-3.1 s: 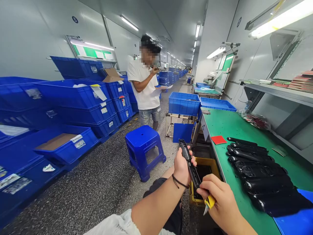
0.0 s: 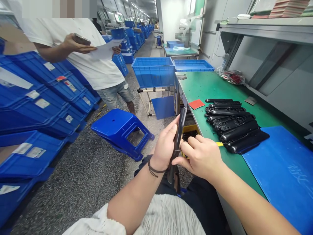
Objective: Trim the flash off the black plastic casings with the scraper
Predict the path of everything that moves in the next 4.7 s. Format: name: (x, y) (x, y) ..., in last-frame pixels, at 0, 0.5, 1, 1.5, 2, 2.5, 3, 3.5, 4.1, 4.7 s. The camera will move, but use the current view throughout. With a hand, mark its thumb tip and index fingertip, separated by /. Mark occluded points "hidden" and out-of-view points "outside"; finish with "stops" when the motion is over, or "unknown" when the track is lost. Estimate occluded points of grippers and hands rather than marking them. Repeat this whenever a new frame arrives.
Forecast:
black plastic casing: (177, 146) (171, 139) (167, 134) (164, 130) (179, 132) (174, 142) (182, 150) (187, 145) (184, 158) (188, 159)
yellow-handled scraper knife: (201, 148) (193, 152) (197, 151) (205, 147) (193, 143) (210, 140) (196, 154) (217, 145) (214, 138) (213, 143)
left hand: (179, 123)/(183, 116) (169, 115)/(173, 111) unknown
right hand: (172, 159)/(185, 150) (164, 174)/(182, 159) (171, 160)/(184, 158) (188, 145)/(185, 127) (185, 142)/(187, 146) (205, 140)/(190, 130) (178, 164)/(198, 157) (186, 149)/(198, 147) (195, 145)/(204, 142) (192, 147)/(206, 150)

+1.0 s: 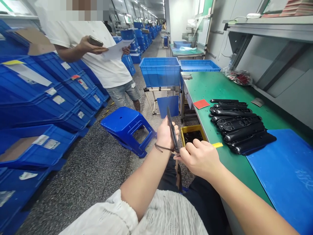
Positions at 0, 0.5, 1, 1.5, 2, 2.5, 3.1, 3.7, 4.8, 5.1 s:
black plastic casing: (171, 132) (168, 128) (184, 130) (179, 139) (186, 147) (191, 142) (188, 155) (192, 156) (190, 157) (188, 152)
yellow-handled scraper knife: (201, 149) (209, 146) (197, 141) (214, 138) (200, 151) (221, 143) (218, 137) (217, 141) (228, 138) (216, 141)
right hand: (175, 156)/(188, 155) (192, 143)/(189, 125) (189, 140)/(191, 144) (209, 138)/(194, 128) (182, 159)/(202, 155) (190, 145)/(202, 145) (199, 142)/(208, 140) (197, 143)/(210, 148) (194, 139)/(208, 141) (187, 147)/(199, 144)

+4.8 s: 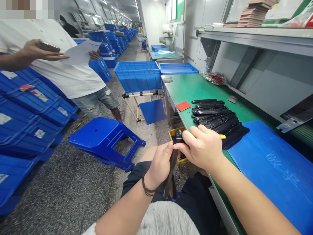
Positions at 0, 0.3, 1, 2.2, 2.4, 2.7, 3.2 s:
black plastic casing: (172, 163) (169, 159) (159, 147) (148, 134) (151, 134) (157, 129) (199, 119)
yellow-handled scraper knife: (205, 138) (195, 142) (184, 151) (199, 146) (175, 145) (183, 137) (211, 144)
left hand: (172, 142)/(176, 156) (167, 133)/(174, 148) (152, 115)/(159, 134) (133, 116)/(141, 124) (134, 121)/(140, 124) (141, 121)/(145, 122) (200, 105)/(202, 102)
right hand: (173, 144)/(188, 143) (166, 154)/(181, 148) (155, 171)/(171, 158) (186, 146)/(177, 132) (166, 152)/(168, 147) (171, 142)/(173, 143) (205, 152)/(210, 157)

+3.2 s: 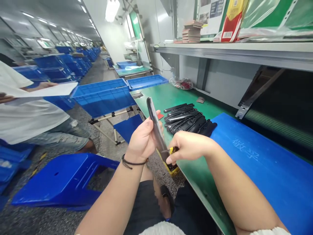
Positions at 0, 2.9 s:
black plastic casing: (158, 131) (173, 134)
yellow-handled scraper knife: (174, 151) (196, 121)
left hand: (156, 118)/(160, 113) (175, 151)/(178, 126)
right hand: (169, 161)/(175, 164) (187, 117)/(187, 110)

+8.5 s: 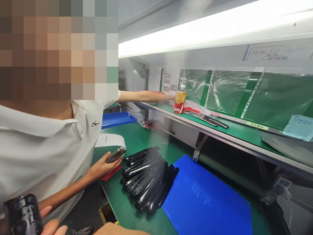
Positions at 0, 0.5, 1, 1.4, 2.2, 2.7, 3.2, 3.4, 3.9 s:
black plastic casing: (23, 219) outside outside outside outside outside outside outside outside
yellow-handled scraper knife: hidden hidden outside outside (105, 227) outside outside outside outside
left hand: (110, 156)/(107, 157) (121, 162)/(118, 165) outside outside outside outside outside outside outside

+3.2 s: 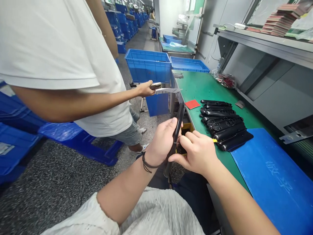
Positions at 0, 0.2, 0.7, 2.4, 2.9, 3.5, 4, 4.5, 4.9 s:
black plastic casing: (175, 140) (173, 140) (168, 131) hidden hidden (174, 144) (178, 147) (181, 145) (185, 140)
yellow-handled scraper knife: (198, 142) (198, 142) (192, 147) hidden hidden (196, 145) (210, 147) (213, 146) (219, 145)
left hand: (179, 116)/(182, 127) (178, 113)/(181, 126) (169, 106)/(175, 120) unknown
right hand: (167, 157)/(183, 147) (167, 156)/(183, 148) (160, 167)/(179, 155) unknown

